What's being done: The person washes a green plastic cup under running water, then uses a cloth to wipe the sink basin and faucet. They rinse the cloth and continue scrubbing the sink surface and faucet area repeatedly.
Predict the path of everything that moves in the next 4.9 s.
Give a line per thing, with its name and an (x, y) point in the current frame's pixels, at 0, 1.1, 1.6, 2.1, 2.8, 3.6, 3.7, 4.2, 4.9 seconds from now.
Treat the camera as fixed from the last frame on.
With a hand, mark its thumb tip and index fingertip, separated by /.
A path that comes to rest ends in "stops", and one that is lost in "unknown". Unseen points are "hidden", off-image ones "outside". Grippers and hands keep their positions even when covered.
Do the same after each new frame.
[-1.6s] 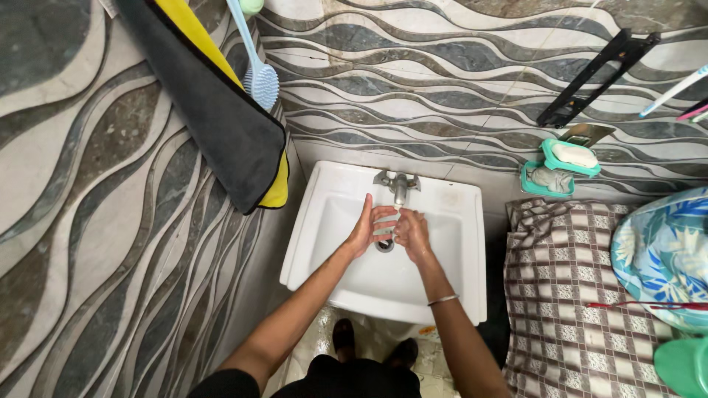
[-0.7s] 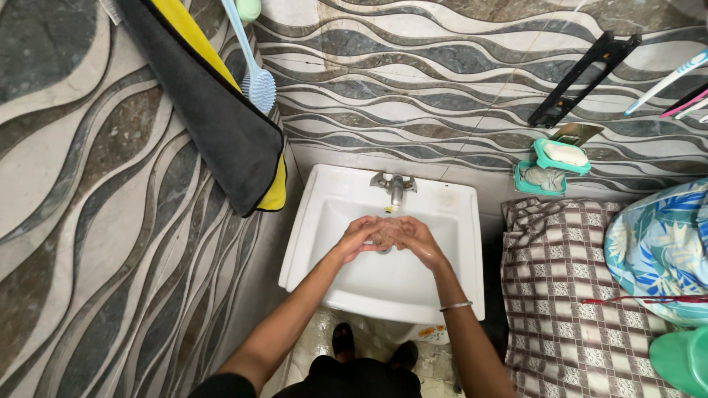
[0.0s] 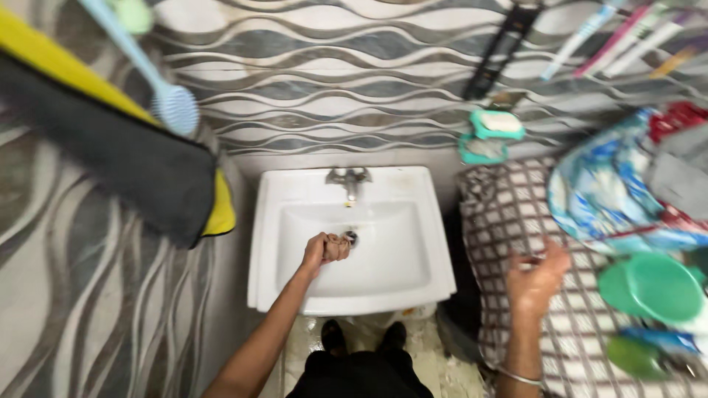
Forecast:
green plastic mug: (653, 289) (414, 230) (326, 248) (319, 246) (324, 245) (318, 235) (318, 233) (305, 219) (289, 215)
small brown cloth: (336, 248) (324, 261) (302, 276) (303, 284) (308, 281) (303, 256) (304, 253) (290, 254) (274, 249)
left hand: (327, 234)/(331, 242) (323, 234)/(324, 235) (309, 256)/(297, 231) (302, 260)/(287, 241) (308, 259)/(293, 239) (307, 251)/(299, 230) (308, 248)/(299, 227) (291, 243)/(281, 220) (277, 240)/(267, 215)
right hand: (514, 254)/(546, 241) (426, 261)/(422, 248) (349, 264)/(342, 261) (353, 233)/(349, 223) (350, 230)/(351, 226) (358, 216)/(353, 214) (355, 216)/(351, 214) (349, 245)/(348, 227) (344, 232)/(333, 220)

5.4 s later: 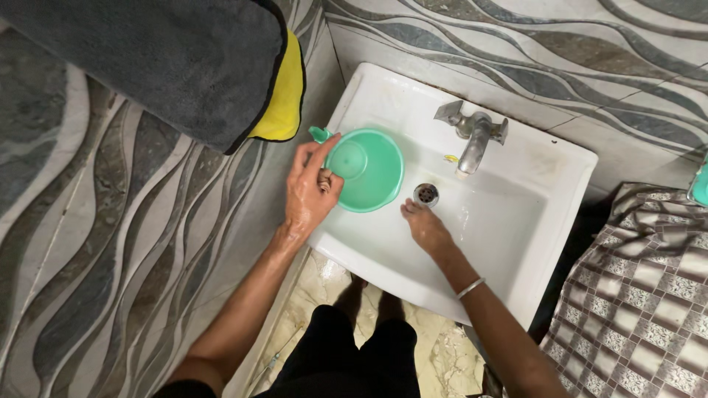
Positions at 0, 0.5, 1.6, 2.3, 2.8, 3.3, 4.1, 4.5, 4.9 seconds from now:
green plastic mug: (363, 169) (366, 166) (353, 177) (348, 180) (345, 179) (311, 191) (373, 216) (603, 313) outside
small brown cloth: (325, 181) (329, 180) (315, 199) (306, 203) (300, 203) (287, 247) (324, 311) outside outside
left hand: (332, 173)/(336, 136) (335, 174)/(338, 136) (322, 185)/(321, 144) (315, 192)/(310, 151) (309, 191)/(303, 148) (275, 216)/(254, 176) (338, 282)/(310, 223) (578, 394)/(597, 310) outside
right hand: (413, 218)/(403, 206) (408, 210)/(406, 203) (408, 220)/(416, 194) (408, 234)/(426, 205) (371, 241)/(373, 211) (380, 246)/(394, 200) (386, 285)/(411, 206) outside outside

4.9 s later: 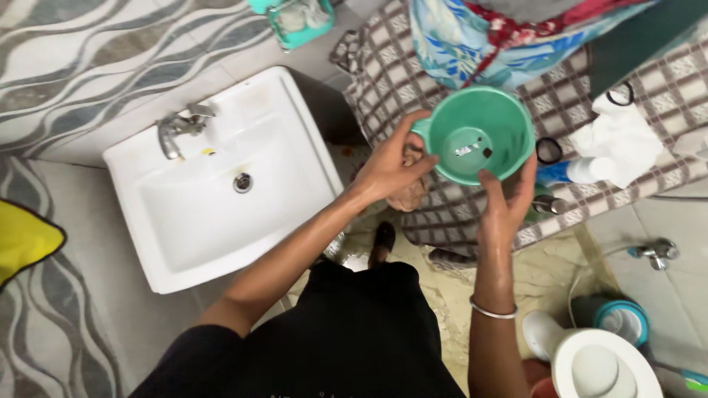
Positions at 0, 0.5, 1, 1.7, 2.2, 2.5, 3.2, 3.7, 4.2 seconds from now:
green plastic mug: (479, 135) (502, 147) (510, 146) stops
small brown cloth: (407, 191) (442, 186) (400, 189) (210, 198) (197, 221) (275, 161) (261, 177) (285, 172) (204, 257)
left hand: (436, 163)/(428, 113) (467, 163)/(469, 118) (419, 151)/(414, 126) (169, 209)/(170, 192) (203, 239)/(196, 231) (196, 241)/(187, 233) (175, 243)/(162, 234) (194, 244)/(182, 231) (195, 259)/(181, 239)
right hand: (478, 172)/(520, 135) (485, 167)/(559, 157) (414, 193)/(470, 142) (225, 209)/(218, 189) (216, 226)/(204, 214) (244, 187)/(237, 171) (241, 204)/(232, 189) (292, 186)/(273, 173) (212, 261)/(202, 253)

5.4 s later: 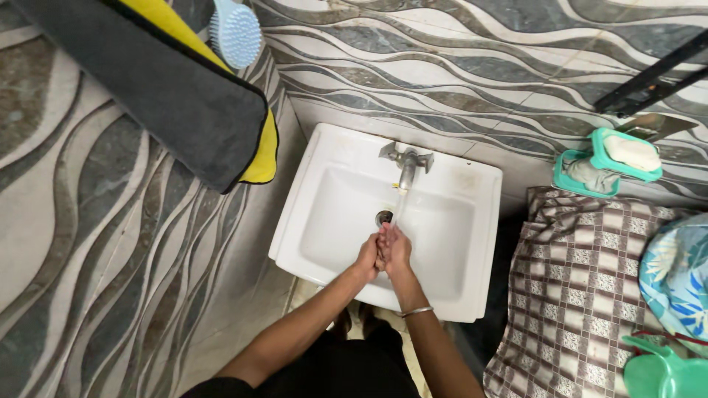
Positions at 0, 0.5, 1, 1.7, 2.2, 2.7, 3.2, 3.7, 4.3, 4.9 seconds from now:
small brown cloth: (382, 253) (370, 242) (359, 231) (340, 228) (326, 226) (284, 221) (278, 246) (279, 245) (289, 242) (298, 239)
left hand: (380, 229)/(383, 240) (378, 202)/(396, 202) (356, 204)/(370, 202) (357, 200)/(366, 194) (321, 209)/(324, 208) (285, 214)/(275, 201) (279, 246)/(270, 224) (284, 249)/(270, 224) (301, 251)/(303, 224) (301, 244)/(304, 224)
right hand: (394, 227)/(383, 225) (408, 203)/(400, 194) (387, 199)/(370, 191) (374, 194)/(368, 198) (392, 190)/(381, 192) (308, 182)/(310, 176) (302, 153)/(305, 135) (306, 157)/(307, 137) (380, 266)/(394, 249) (386, 268)/(388, 257)

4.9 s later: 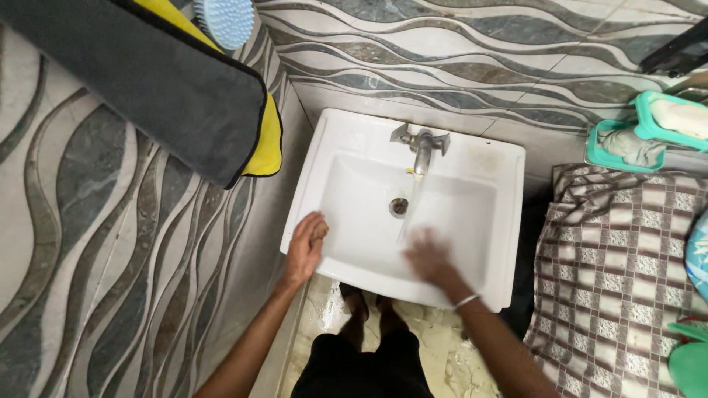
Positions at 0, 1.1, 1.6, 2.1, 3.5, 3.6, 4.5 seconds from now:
small brown cloth: (315, 233) (407, 234) (411, 238) (413, 237) (394, 231) (393, 233) (399, 223)
left hand: (319, 238)/(321, 217) (406, 237)/(410, 227) (414, 236)/(412, 237) (417, 237)/(417, 233) (411, 192)/(419, 194) (408, 194)/(417, 194) (421, 106)/(428, 107)
right hand: (407, 260)/(408, 249) (412, 193)/(421, 169) (478, 158)/(509, 143) (498, 153)/(532, 143) (427, 184)/(422, 187) (422, 185)/(414, 190) (456, 106)/(444, 111)

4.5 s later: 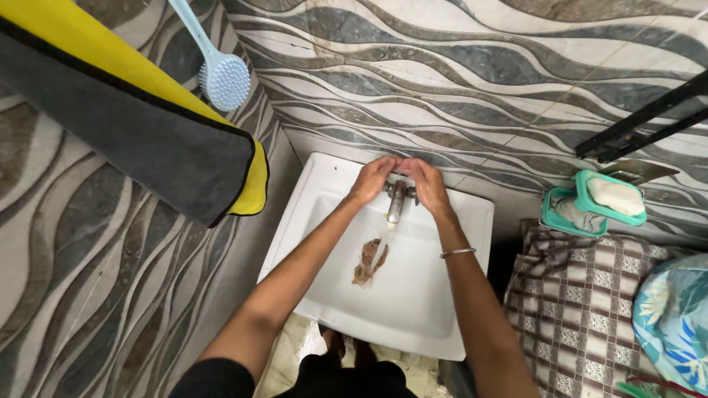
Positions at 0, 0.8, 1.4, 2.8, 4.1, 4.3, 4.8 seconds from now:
small brown cloth: (370, 262) (370, 262) (370, 262) (316, 290) (387, 282) (403, 257) (339, 297)
left hand: (387, 161)/(394, 161) (360, 213)/(357, 190) (326, 226)/(328, 199) (320, 294)/(318, 295) (291, 291)/(284, 255) (292, 290)/(285, 254) (325, 282)/(318, 256)
right hand: (417, 164)/(407, 166) (416, 214)/(442, 202) (362, 232)/(387, 218) (360, 267)/(382, 248) (370, 275)/(378, 262) (384, 260)/(404, 245) (336, 296)/(335, 293)

